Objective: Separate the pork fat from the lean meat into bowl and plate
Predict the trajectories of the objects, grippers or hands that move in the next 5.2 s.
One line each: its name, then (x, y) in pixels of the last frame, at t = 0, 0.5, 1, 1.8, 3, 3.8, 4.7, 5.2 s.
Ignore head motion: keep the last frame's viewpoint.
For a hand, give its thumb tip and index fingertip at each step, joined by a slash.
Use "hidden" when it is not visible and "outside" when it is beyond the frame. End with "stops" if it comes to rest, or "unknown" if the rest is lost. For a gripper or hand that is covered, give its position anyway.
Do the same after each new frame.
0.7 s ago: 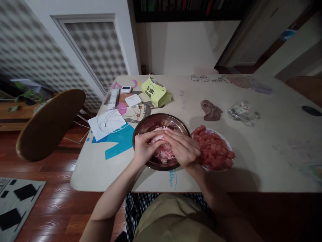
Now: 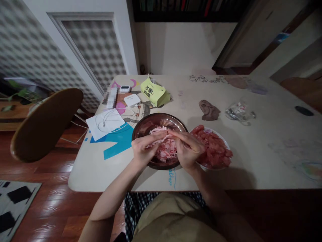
left hand: (162, 139)/(167, 135) (157, 139)/(158, 124) (158, 143)/(167, 134) (162, 142)/(166, 133) (156, 142)/(165, 134) (172, 146)/(165, 129) (167, 141)/(164, 133) (167, 142)/(166, 137)
right hand: (176, 134)/(169, 131) (166, 139)/(163, 133) (177, 136)/(168, 137) (173, 137)/(165, 137) (176, 135)/(170, 135) (175, 135)/(171, 133) (173, 138)/(165, 133) (176, 136)/(169, 138)

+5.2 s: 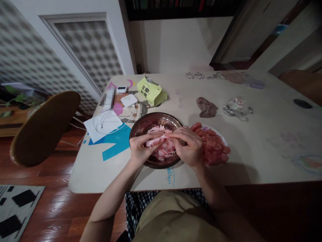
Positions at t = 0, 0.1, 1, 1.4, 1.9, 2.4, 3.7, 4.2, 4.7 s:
piece of raw pork with fat: (158, 139) (158, 140) (159, 143) (163, 145) (149, 139) (154, 133) (222, 141) (227, 144) (221, 142)
left hand: (163, 141)/(162, 136) (163, 142)/(162, 137) (163, 145)/(160, 140) (157, 153)/(165, 149) (158, 140)/(150, 134) (152, 128)/(152, 127) (219, 145)/(224, 132) (220, 145)/(227, 141) (214, 144)/(222, 137)
right hand: (171, 135)/(164, 137) (172, 134)/(166, 137) (173, 143)/(163, 142) (174, 142)/(168, 147) (173, 131)/(170, 130) (168, 133)/(163, 129) (231, 144)/(231, 139) (232, 148)/(235, 145) (227, 148)/(228, 143)

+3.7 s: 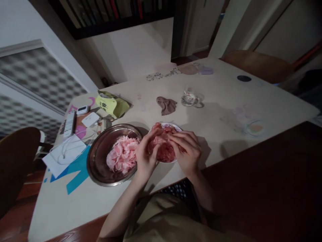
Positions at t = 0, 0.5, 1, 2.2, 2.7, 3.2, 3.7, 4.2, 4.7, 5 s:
piece of raw pork with fat: (161, 139) (170, 139) (167, 138) (164, 136) (166, 136) (164, 136) (163, 138) (164, 137) (164, 141) (164, 143)
left hand: (161, 143)/(159, 131) (165, 142)/(170, 136) (163, 142)/(167, 134) (163, 140)/(163, 133) (164, 140)/(167, 137) (160, 139)/(165, 133) (161, 142)/(163, 136) (161, 145)/(159, 135) (163, 146)/(163, 144) (163, 151)/(162, 152)
right hand: (171, 139)/(166, 136) (177, 141)/(173, 139) (174, 142)/(170, 138) (168, 142)/(168, 135) (171, 137)/(170, 137) (167, 138)/(164, 137) (167, 140)/(163, 135) (168, 141)/(163, 138) (169, 142)/(165, 142) (170, 143)/(167, 143)

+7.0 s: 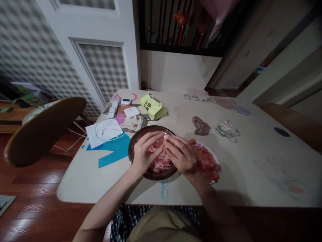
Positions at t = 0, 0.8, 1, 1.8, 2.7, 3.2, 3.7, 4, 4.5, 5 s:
piece of raw pork with fat: (164, 140) (167, 144) (167, 143) (165, 142) (166, 147) (168, 147) (168, 146) (169, 146) (169, 145) (166, 145)
left hand: (164, 144)/(165, 135) (163, 149)/(168, 143) (161, 149)/(168, 140) (162, 147)/(167, 136) (161, 149)/(167, 143) (159, 150)/(167, 145) (158, 149)/(167, 144) (158, 149)/(167, 144) (160, 149)/(166, 142) (162, 149)/(165, 141)
right hand: (168, 147)/(164, 142) (172, 146)/(169, 141) (172, 145)/(170, 140) (168, 147)/(165, 141) (167, 149)/(164, 143) (167, 149)/(166, 147) (169, 148)/(168, 145) (170, 148)/(169, 144) (165, 147)/(167, 149) (167, 147)/(166, 146)

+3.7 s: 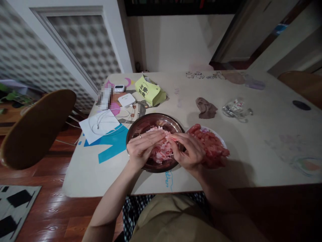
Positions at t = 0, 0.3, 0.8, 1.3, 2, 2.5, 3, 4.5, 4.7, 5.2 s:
left hand: (157, 141)/(166, 136) (157, 142)/(167, 136) (159, 141)/(165, 134) (163, 141)/(165, 132) (157, 145)/(167, 139) (158, 140)/(163, 135) (157, 142)/(161, 138) (156, 143)/(164, 140) (150, 145)/(155, 140) (157, 141)/(162, 137)
right hand: (170, 139)/(168, 137) (171, 138)/(169, 136) (166, 139)/(168, 141) (168, 138)/(166, 138) (168, 149)/(166, 142) (173, 141)/(171, 136) (176, 136)/(174, 136) (168, 138)/(163, 138) (171, 133)/(168, 132) (163, 141)/(159, 133)

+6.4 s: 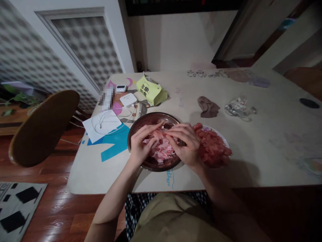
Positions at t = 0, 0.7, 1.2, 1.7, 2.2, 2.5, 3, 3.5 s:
piece of raw pork with fat: (158, 135) (159, 134) (161, 135) (159, 133) (158, 135) (160, 135) (153, 128) (154, 127)
left hand: (161, 137)/(161, 124) (159, 136)/(161, 125) (155, 137)/(161, 134) (153, 135)/(159, 131) (157, 136)/(157, 130) (159, 139)/(161, 132) (148, 130)/(149, 127) (147, 129)/(148, 126)
right hand: (168, 135)/(164, 135) (172, 135)/(164, 134) (172, 138)/(166, 133) (169, 139)/(163, 135) (170, 139)/(167, 139) (168, 136)/(165, 134) (176, 133)/(169, 136) (168, 138)/(164, 143)

